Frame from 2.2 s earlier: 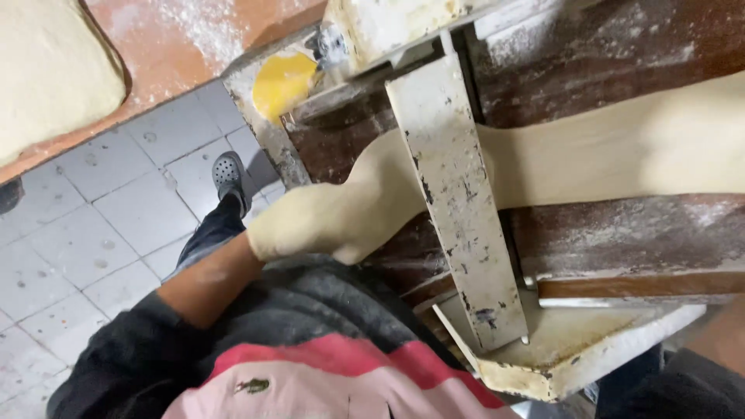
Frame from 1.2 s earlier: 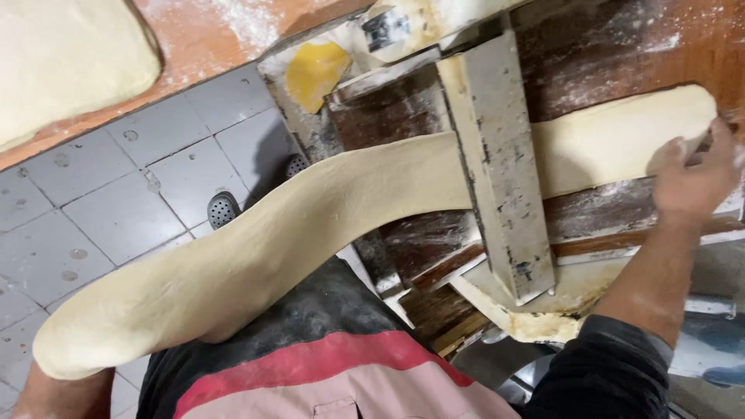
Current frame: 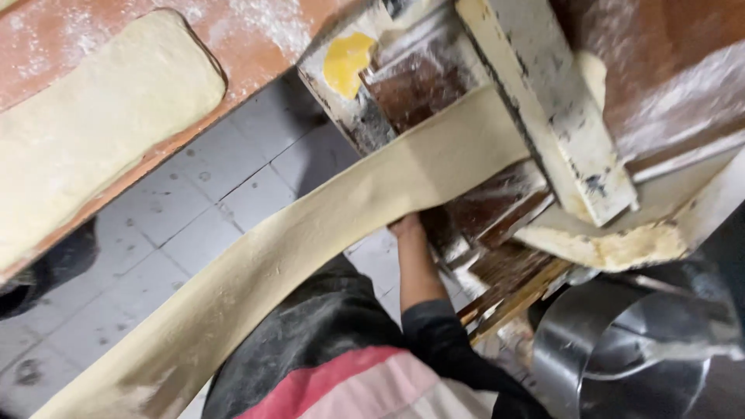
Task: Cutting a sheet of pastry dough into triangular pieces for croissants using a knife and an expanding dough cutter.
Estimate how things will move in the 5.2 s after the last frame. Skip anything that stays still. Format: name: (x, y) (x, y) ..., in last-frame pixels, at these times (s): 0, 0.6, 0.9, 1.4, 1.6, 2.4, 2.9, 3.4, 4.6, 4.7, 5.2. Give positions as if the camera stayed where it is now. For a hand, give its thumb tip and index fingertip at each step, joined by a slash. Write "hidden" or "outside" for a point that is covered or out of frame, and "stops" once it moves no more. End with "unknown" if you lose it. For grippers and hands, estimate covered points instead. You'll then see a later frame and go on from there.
long pastry dough sheet: (309, 233) (158, 256) (64, 241) outside outside outside outside outside outside outside outside
left hand: (218, 268)/(238, 257) outside/(51, 281) outside outside outside outside outside outside outside outside outside
right hand: (366, 228)/(359, 226) (286, 230)/(293, 217) (170, 211)/(183, 191) outside outside outside outside outside outside outside outside

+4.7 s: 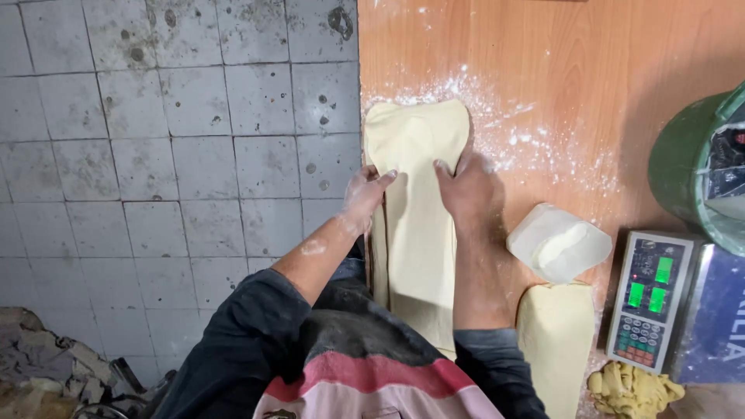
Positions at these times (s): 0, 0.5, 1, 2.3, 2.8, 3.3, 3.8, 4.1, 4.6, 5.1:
long pastry dough sheet: (419, 239) (427, 243) (428, 239) (447, 247) (445, 258) (450, 232) (446, 277) (444, 260) (451, 269) (454, 267)
left hand: (393, 171)/(383, 170) (396, 174)/(381, 171) (372, 168)/(366, 169) (412, 227)/(407, 231) (427, 266)/(430, 259) (407, 225)/(398, 217) (419, 253)/(423, 242) (399, 231)/(388, 227) (404, 250)/(399, 238) (435, 286)/(427, 265)
right hand: (436, 166)/(459, 165) (444, 169)/(459, 170) (475, 157)/(489, 159) (476, 232)/(494, 226) (477, 276)/(486, 268) (504, 230)/(519, 229) (477, 273)/(479, 261) (495, 261)/(501, 251) (498, 288)/(505, 268) (481, 296)/(485, 275)

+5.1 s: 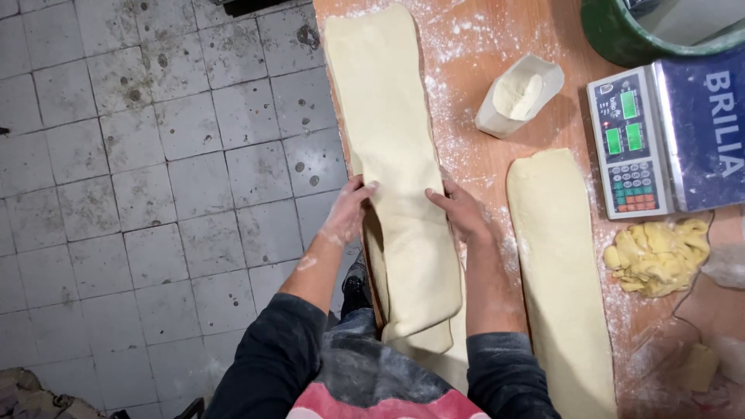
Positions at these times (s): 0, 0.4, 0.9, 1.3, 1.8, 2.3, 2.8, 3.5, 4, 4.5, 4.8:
long pastry dough sheet: (398, 175) (398, 157) (393, 156) (386, 159) (372, 135) (375, 150) (398, 162) (464, 201) (502, 238) (494, 251) (495, 247)
left hand: (380, 187)/(377, 183) (353, 184)/(348, 191) (376, 200)/(379, 200) (360, 202)/(356, 206) (366, 206)/(364, 215) (384, 230)/(378, 223) (368, 225)/(368, 230) (442, 325)/(426, 306) (467, 358)/(463, 350) (490, 382)/(489, 381) (476, 371)/(461, 356)
right hand: (425, 194)/(433, 187) (454, 169)/(463, 175) (430, 194)/(440, 193) (428, 200)/(449, 187) (411, 200)/(424, 201) (423, 233)/(435, 226) (462, 227)/(477, 230) (481, 337)/(509, 318) (523, 379)/(519, 349) (534, 407)/(540, 388) (529, 380)/(555, 362)

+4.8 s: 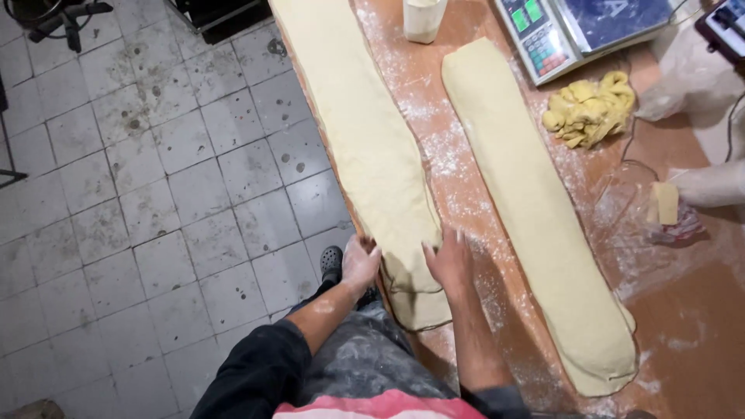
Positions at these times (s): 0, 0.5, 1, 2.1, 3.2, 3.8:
left hand: (381, 252)/(371, 245) (389, 229)/(378, 232) (349, 218)/(345, 224) (391, 239)/(382, 238) (394, 268)/(383, 257) (389, 270)/(368, 274)
right hand: (422, 243)/(445, 223) (410, 208)/(422, 207) (425, 198)/(436, 204) (424, 239)/(438, 232) (432, 237)/(448, 222) (439, 232)/(452, 216)

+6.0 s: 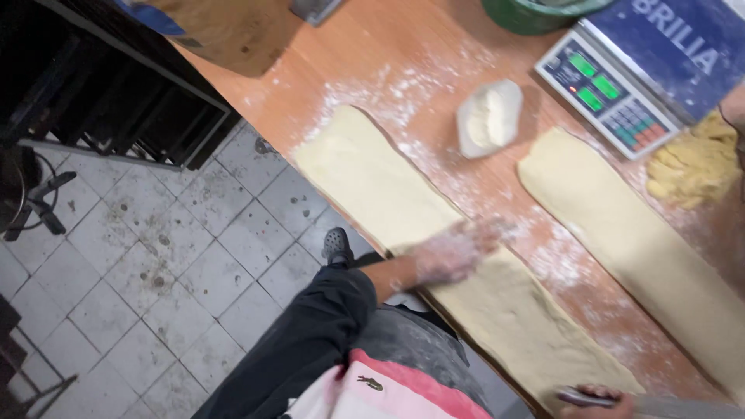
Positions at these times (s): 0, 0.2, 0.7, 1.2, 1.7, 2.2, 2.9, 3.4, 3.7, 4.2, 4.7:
knife: hidden (542, 341) (408, 237) (295, 148) (199, 87) (225, 94) (213, 118) (235, 125) (287, 101) (292, 141) (300, 175)
dough trimmings: hidden hidden hidden hidden hidden hidden (254, 84) (292, 56) (315, 91) stops
left hand: (474, 272)/(501, 238) (395, 189)/(400, 153) (352, 149)/(354, 109) (294, 130)/(300, 128) (254, 106)/(263, 91) (236, 127)/(249, 116) (229, 134)/(247, 114) (261, 96)/(274, 81) (293, 129)/(306, 117) (306, 145)/(322, 127) (305, 170)/(334, 160)

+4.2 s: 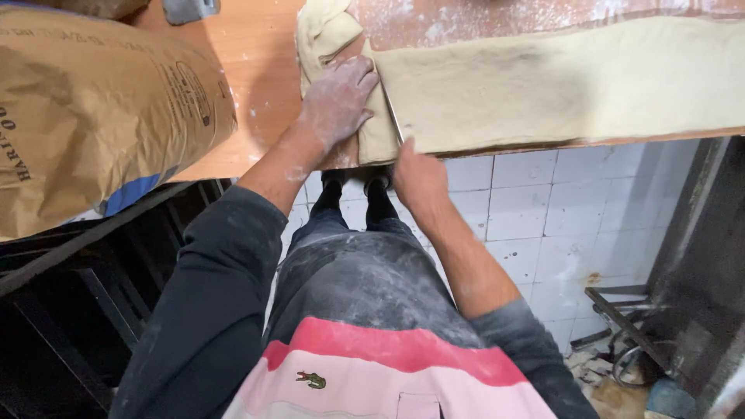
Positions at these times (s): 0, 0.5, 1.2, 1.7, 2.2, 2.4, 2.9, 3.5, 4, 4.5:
knife: (392, 116) (418, 143) (457, 124) (437, 90) (431, 126) (428, 142) (462, 223) (517, 159) (516, 105) outside
left hand: (373, 114)/(376, 77) (401, 138)/(425, 97) (415, 133)/(440, 102) (427, 120)/(442, 82) (428, 135)/(436, 75) (425, 134)/(431, 72) (428, 133)/(433, 80) (422, 47)/(420, 30) (414, 34)/(416, 17) (431, 126)/(439, 82)
right hand: (403, 154)/(413, 131) (425, 175)/(432, 164) (446, 163)/(458, 163) (434, 128)/(452, 110) (431, 168)/(443, 161) (422, 184)/(439, 169) (456, 253)/(466, 253) (515, 188)/(523, 191) (510, 139)/(519, 141) (501, 2)/outside

